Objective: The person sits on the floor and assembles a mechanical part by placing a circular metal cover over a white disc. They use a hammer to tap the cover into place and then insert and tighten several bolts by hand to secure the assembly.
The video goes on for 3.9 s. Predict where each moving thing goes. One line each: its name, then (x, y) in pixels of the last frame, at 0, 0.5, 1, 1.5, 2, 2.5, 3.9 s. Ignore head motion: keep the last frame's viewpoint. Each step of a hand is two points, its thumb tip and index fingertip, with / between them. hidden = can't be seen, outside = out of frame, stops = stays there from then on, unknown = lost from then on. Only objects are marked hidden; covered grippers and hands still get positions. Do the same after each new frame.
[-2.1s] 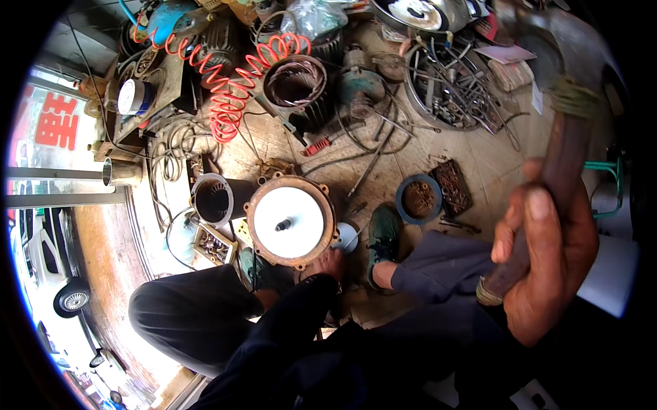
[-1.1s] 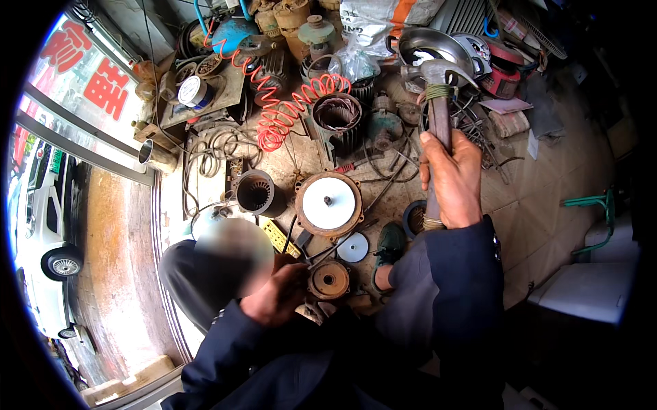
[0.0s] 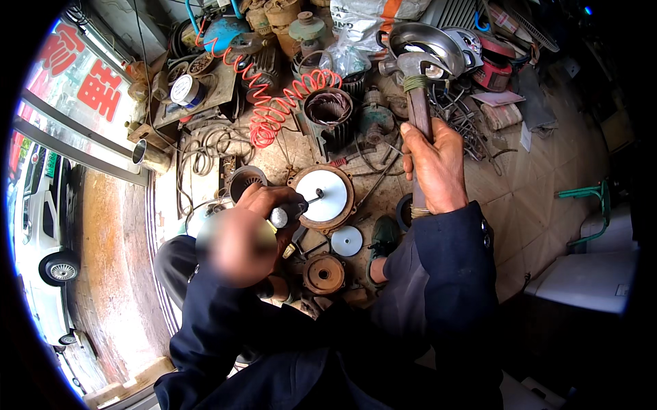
claw hammer with wooden handle: (419, 113) (388, 147) (439, 200) (441, 191) (389, 214) (382, 222) hidden
screwdriver with metal striking cap: (294, 210) (300, 198) (307, 194) (299, 208) (295, 263) (301, 265) hidden
rusty circular metal cover: (323, 275) (323, 275) (323, 275) (323, 275) (323, 275) (323, 275) (349, 267)
left hand: (286, 230)/(291, 198) (298, 213)/(304, 189) (300, 211)/(311, 185) (299, 221)/(305, 196) (306, 274)/(298, 264) (317, 283)/(311, 283) (321, 277)/(315, 259)
right hand: (402, 126)/(404, 133) (400, 183)/(404, 164) (431, 236)/(442, 196) (436, 221)/(449, 192) (387, 219)/(390, 216) (365, 236)/(370, 224) (369, 252)/(383, 230)

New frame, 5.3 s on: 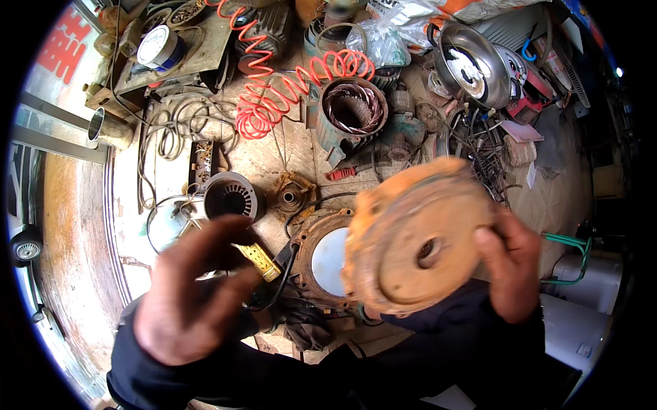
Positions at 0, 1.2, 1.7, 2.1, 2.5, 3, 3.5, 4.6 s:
rusty circular metal cover: (423, 241) (341, 272) (345, 268) (351, 268) (347, 264) (350, 264) (347, 262) (342, 259)
left hand: (249, 278)/(233, 225) (314, 294)/(291, 284) (315, 277)/(293, 265) (317, 285)/(293, 264) (291, 290)/(284, 264) (293, 294)/(287, 271) (292, 289)/(279, 280) (285, 288)/(279, 286)
right hand: (480, 230)/(471, 205) (379, 240)/(395, 242) (386, 251)/(404, 256) (388, 250)/(403, 253) (384, 247)/(398, 249) (385, 244)/(399, 248) (380, 241)/(391, 243) (379, 245)/(386, 241)

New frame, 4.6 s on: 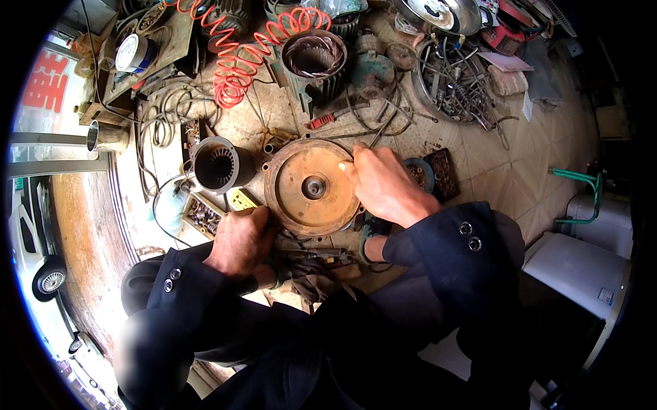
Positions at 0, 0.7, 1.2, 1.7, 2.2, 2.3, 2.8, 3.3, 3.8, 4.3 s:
left hand: (269, 226)/(264, 225) (276, 228)/(266, 222) (282, 217)/(273, 213) (282, 224)/(279, 211) (281, 215)/(275, 216) (279, 215)/(274, 215) (271, 242)/(270, 232) (231, 232)/(229, 219) (305, 248)/(277, 212) (301, 234)/(284, 213)
right hand: (349, 168)/(360, 166) (352, 163)/(364, 163) (348, 157)/(367, 156) (345, 161)/(364, 165) (341, 165)/(359, 174) (341, 163)/(359, 173) (387, 168)/(384, 174) (340, 237)/(343, 231) (373, 201)/(376, 201) (385, 173)/(384, 174)

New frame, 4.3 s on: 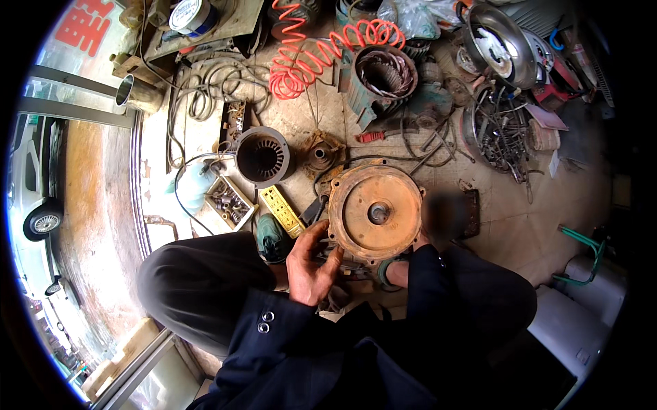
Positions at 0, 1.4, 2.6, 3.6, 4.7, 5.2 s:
claw hammer with wooden handle: hidden (395, 295) (453, 247) (433, 294) (477, 257) (466, 241)
left hand: (340, 249)/(327, 224) (349, 256)/(317, 217) (360, 239)/(333, 215) (354, 235)/(334, 210) (353, 237)/(333, 212) (287, 223)/(299, 221)
right hand: (416, 200)/(415, 200) (378, 308)/(372, 308) (408, 249)/(432, 243) (409, 298)/(424, 296) (442, 255)/(453, 247) (448, 227)/(444, 231)

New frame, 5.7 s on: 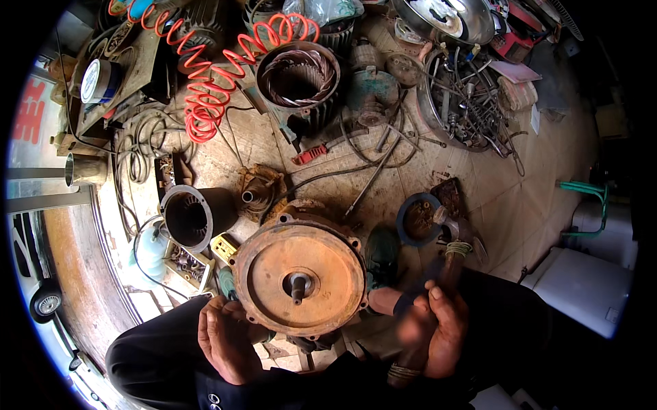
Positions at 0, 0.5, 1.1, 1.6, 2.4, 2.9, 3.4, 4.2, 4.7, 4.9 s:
claw hammer with wooden handle: (448, 277) (434, 302) (423, 332) (367, 359) (353, 356) (367, 352) (373, 387) (333, 378) (357, 313) (451, 306)
rusty circular metal cover: (299, 279) (299, 279) (294, 278) (296, 261) (297, 268) (299, 266) (297, 275) (298, 281) (296, 276) (300, 273)
left hand: (206, 310)/(221, 297) (238, 303)/(242, 292) (296, 313)/(261, 285) (284, 299)/(256, 267) (286, 305)/(261, 275) (287, 305)/(260, 275) (327, 318)/(240, 273) (323, 314)/(241, 280) (323, 310)/(238, 276) (323, 308)/(240, 274)
right hand: (438, 288)/(429, 281) (428, 285)/(416, 285) (402, 321)/(395, 322) (355, 354)/(346, 355) (345, 362)/(337, 362) (357, 354)/(349, 356) (359, 385)/(376, 371) (345, 370)/(362, 366) (363, 292)/(384, 280) (419, 303)/(425, 284)

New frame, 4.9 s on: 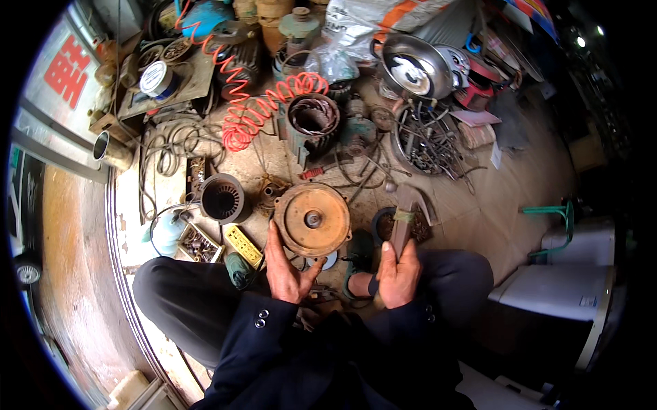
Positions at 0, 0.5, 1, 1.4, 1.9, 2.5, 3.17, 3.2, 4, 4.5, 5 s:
claw hammer with wooden handle: (401, 228) (344, 266) (312, 285) (309, 302) stops
left hand: (320, 260)/(271, 223) (315, 258)/(267, 218) (313, 261)/(265, 222) (304, 259)/(264, 222) (117, 199)/(114, 184) (110, 233)/(109, 216) (108, 252)/(114, 226) (109, 253)/(117, 228) (139, 251)/(134, 232) (159, 246)/(153, 228) (159, 240)/(150, 222)
right hand: (386, 245)/(390, 239) (319, 301)/(321, 300) (311, 300)/(312, 298) (318, 277)/(322, 272) (329, 277)/(328, 273) (316, 314)/(323, 308) (337, 278)/(338, 277) (333, 285)/(334, 284) (318, 300)/(318, 298) (317, 297)/(317, 296) (340, 299)/(339, 299)

